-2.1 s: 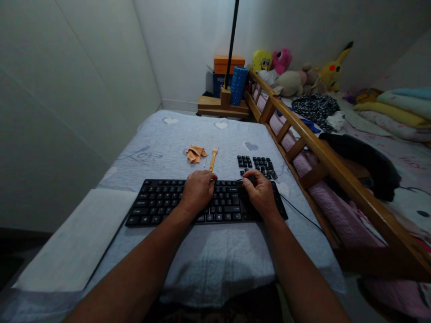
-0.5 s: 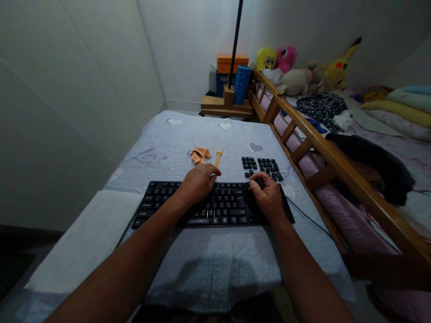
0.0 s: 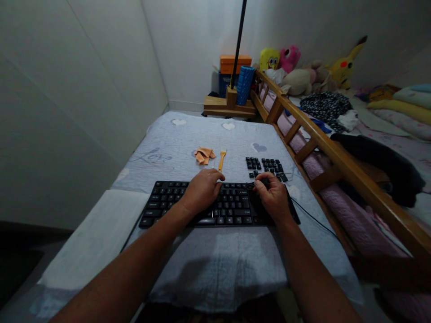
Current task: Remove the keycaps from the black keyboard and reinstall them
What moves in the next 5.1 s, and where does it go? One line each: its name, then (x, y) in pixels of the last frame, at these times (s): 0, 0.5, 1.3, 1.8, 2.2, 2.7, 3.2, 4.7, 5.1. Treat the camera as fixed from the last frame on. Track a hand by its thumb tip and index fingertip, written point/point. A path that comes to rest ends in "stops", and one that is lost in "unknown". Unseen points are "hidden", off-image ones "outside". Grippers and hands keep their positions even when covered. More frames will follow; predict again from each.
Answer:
small yellow-handled brush: (222, 161) (222, 161) (222, 157) (214, 152) (195, 146) (181, 144) stops
left hand: (219, 182)/(224, 182) (233, 183)/(238, 183) (229, 165)/(218, 150) (209, 153)/(210, 154) (192, 150)/(192, 150) (176, 150)/(178, 142) (206, 160)/(208, 147) (239, 190)/(238, 187) (239, 190)/(238, 187)
right hand: (257, 182)/(256, 182) (254, 182)/(253, 183) (255, 182)/(255, 183) (257, 182)/(255, 182) (257, 182)/(256, 182) (255, 183)/(254, 184) (252, 184)/(250, 184) (250, 183)/(250, 186) (248, 184)/(250, 187)

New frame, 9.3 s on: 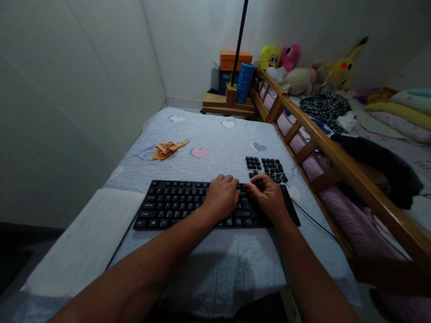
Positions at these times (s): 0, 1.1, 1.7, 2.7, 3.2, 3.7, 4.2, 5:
wire keycap puller with black grip: (259, 185) (257, 189) (266, 185) (254, 182) (242, 185) (247, 163) (217, 161) (209, 163)
left hand: (238, 190)/(238, 187) (235, 188)/(237, 187) (235, 188)/(237, 188) (237, 187)/(235, 190) (226, 183)/(228, 182) (224, 177)/(226, 176) (232, 190)/(230, 190) (232, 189)/(230, 190)
right hand: (247, 184)/(251, 185) (247, 187)/(250, 191) (256, 183)/(258, 185) (265, 177)/(266, 175) (249, 189)/(243, 186) (252, 171)/(250, 166) (224, 164)/(221, 161) (228, 161)/(226, 154)

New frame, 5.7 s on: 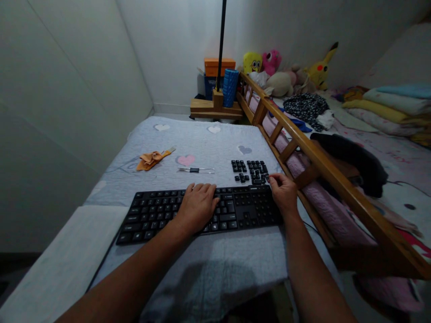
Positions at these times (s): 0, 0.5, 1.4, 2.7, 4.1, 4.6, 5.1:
black keycap: (237, 178) (237, 178) (237, 178) (237, 178) (242, 184) (246, 219) (242, 222)
right hand: (271, 179)/(267, 179) (269, 182)/(264, 181) (278, 178)/(275, 178) (241, 179)/(238, 176) (245, 187)/(241, 184) (249, 221)/(244, 218) (246, 224)/(239, 221)

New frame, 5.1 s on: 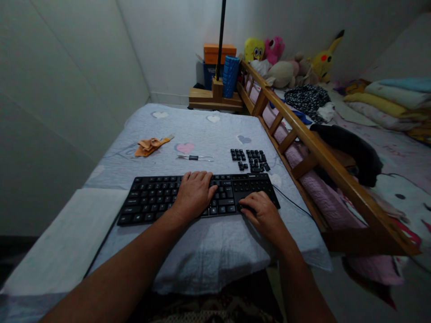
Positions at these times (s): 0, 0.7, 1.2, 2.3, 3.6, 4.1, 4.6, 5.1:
right hand: (244, 208)/(237, 205) (244, 209)/(237, 208) (242, 206)/(237, 207) (241, 205)/(238, 209) (244, 163)/(241, 162) (243, 167)/(241, 166) (243, 169)/(241, 169) (246, 169)/(242, 170)

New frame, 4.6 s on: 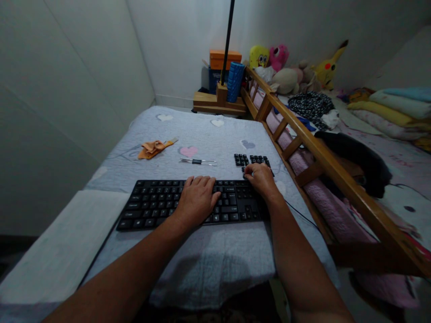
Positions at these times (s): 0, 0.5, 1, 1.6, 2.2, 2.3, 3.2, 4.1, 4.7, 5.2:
black keycap: (245, 175) (247, 177) (253, 203) (249, 215) stops
right hand: (246, 175)/(244, 175) (249, 176)/(246, 176) (256, 205)/(251, 204) (253, 214)/(248, 217) (251, 212)/(246, 216) (251, 212)/(246, 215) (251, 211)/(249, 216) (249, 212)/(247, 218) (257, 197)/(253, 198) (246, 169)/(243, 167)

